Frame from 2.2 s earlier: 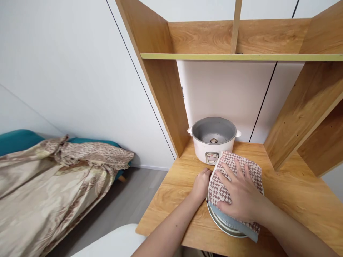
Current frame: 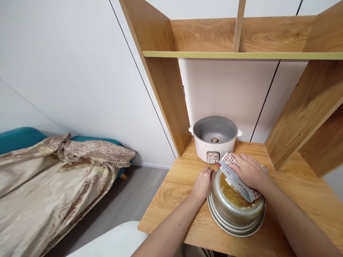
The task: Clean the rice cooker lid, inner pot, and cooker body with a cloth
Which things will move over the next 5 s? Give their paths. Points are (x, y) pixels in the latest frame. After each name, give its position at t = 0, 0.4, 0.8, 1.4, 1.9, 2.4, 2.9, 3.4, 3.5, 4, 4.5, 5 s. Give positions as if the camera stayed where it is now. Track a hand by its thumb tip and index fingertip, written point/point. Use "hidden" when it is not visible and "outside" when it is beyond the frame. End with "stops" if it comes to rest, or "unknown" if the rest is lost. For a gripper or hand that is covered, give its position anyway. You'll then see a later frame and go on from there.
brown and white houndstooth cloth: (242, 178) (241, 177) (238, 189) (239, 188) (234, 194) (240, 183) (245, 183) (245, 182) (245, 182) (245, 184) (245, 191) (247, 178)
right hand: (231, 164)/(231, 156) (232, 162)/(233, 156) (223, 189)/(225, 161) (222, 185)/(225, 160) (219, 211)/(212, 176) (230, 173)/(234, 156) (236, 170)/(243, 158) (238, 168)/(246, 158) (239, 166)/(247, 159) (238, 170)/(247, 158) (236, 178)/(244, 160) (241, 166)/(248, 164)

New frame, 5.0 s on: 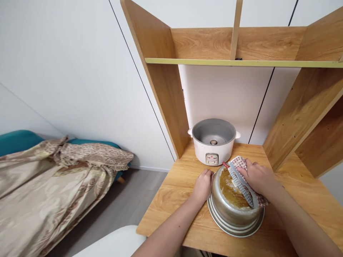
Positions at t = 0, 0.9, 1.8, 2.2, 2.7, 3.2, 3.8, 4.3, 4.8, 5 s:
brown and white houndstooth cloth: (245, 180) (231, 185) (240, 177) stops
right hand: (240, 167)/(246, 165) (212, 210)/(209, 181) (234, 164)/(240, 160) (235, 163)/(241, 164) (237, 161)/(244, 165) stops

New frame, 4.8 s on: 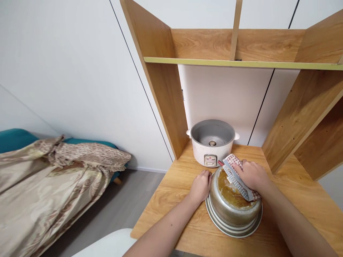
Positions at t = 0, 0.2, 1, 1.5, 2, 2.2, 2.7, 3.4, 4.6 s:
brown and white houndstooth cloth: (237, 176) (238, 176) (238, 176) (237, 176) (237, 177) (237, 177) (237, 184) (237, 183) (237, 192)
right hand: (235, 163)/(242, 168) (235, 163)/(242, 168) (235, 163)/(241, 167) (234, 164)/(241, 167) (233, 164)/(239, 166) (232, 164)/(237, 166) (228, 173)/(233, 160) (227, 173)/(230, 159) (222, 206)/(220, 177)

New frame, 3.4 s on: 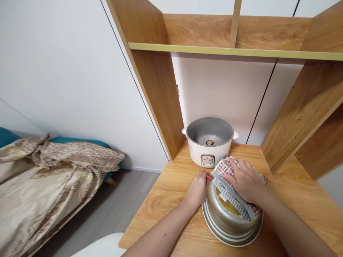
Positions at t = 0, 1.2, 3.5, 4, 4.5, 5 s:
brown and white houndstooth cloth: (236, 186) (236, 196) hidden hidden (285, 183) (193, 177)
metal inner pot: (233, 208) (231, 211) hidden (301, 207) stops
white rice cooker body: (210, 142) (210, 142) (210, 142) (210, 142) (207, 151) (206, 154)
left hand: (207, 180)/(209, 183) (207, 178)/(209, 182) (319, 244)/(302, 224) (208, 149)/(205, 148) (209, 160)/(204, 161) (195, 178)/(196, 172)
right hand: (225, 175)/(229, 159) (221, 211)/(218, 180) unknown

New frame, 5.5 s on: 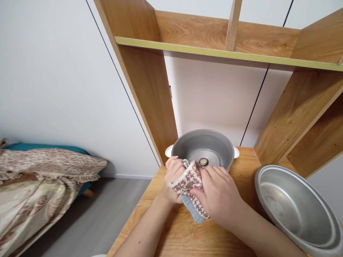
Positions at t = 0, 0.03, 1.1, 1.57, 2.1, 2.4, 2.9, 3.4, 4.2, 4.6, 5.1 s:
brown and white houndstooth cloth: (192, 188) (192, 188) (230, 189) (200, 188) (200, 187) (200, 188) (200, 187) (200, 186) (199, 186) stops
white rice cooker body: (203, 160) (203, 160) (207, 165) stops
left hand: (190, 187)/(188, 178) (190, 187)/(188, 178) (194, 183)/(194, 182) (190, 193)/(193, 183) (191, 183)/(194, 183) stops
right hand: (191, 189)/(197, 180) (191, 190)/(197, 180) (244, 187)/(221, 172) (191, 196)/(203, 187) (211, 184)/(206, 193) (212, 184)/(207, 193) (207, 184)/(207, 190) (203, 188)/(207, 189) (209, 186)/(206, 190) stops

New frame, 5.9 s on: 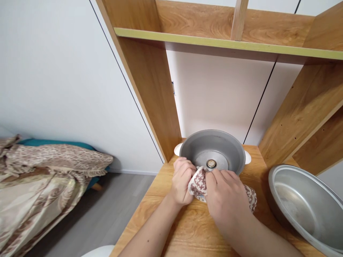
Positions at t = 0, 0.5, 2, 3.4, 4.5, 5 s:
brown and white houndstooth cloth: (201, 184) (201, 184) (201, 182) (201, 183) (208, 185) (208, 185)
right hand: (215, 183)/(208, 191) (214, 184)/(210, 189) (213, 182)/(208, 190) (212, 186)/(209, 189) (215, 187)/(216, 190) (217, 186)/(216, 191)

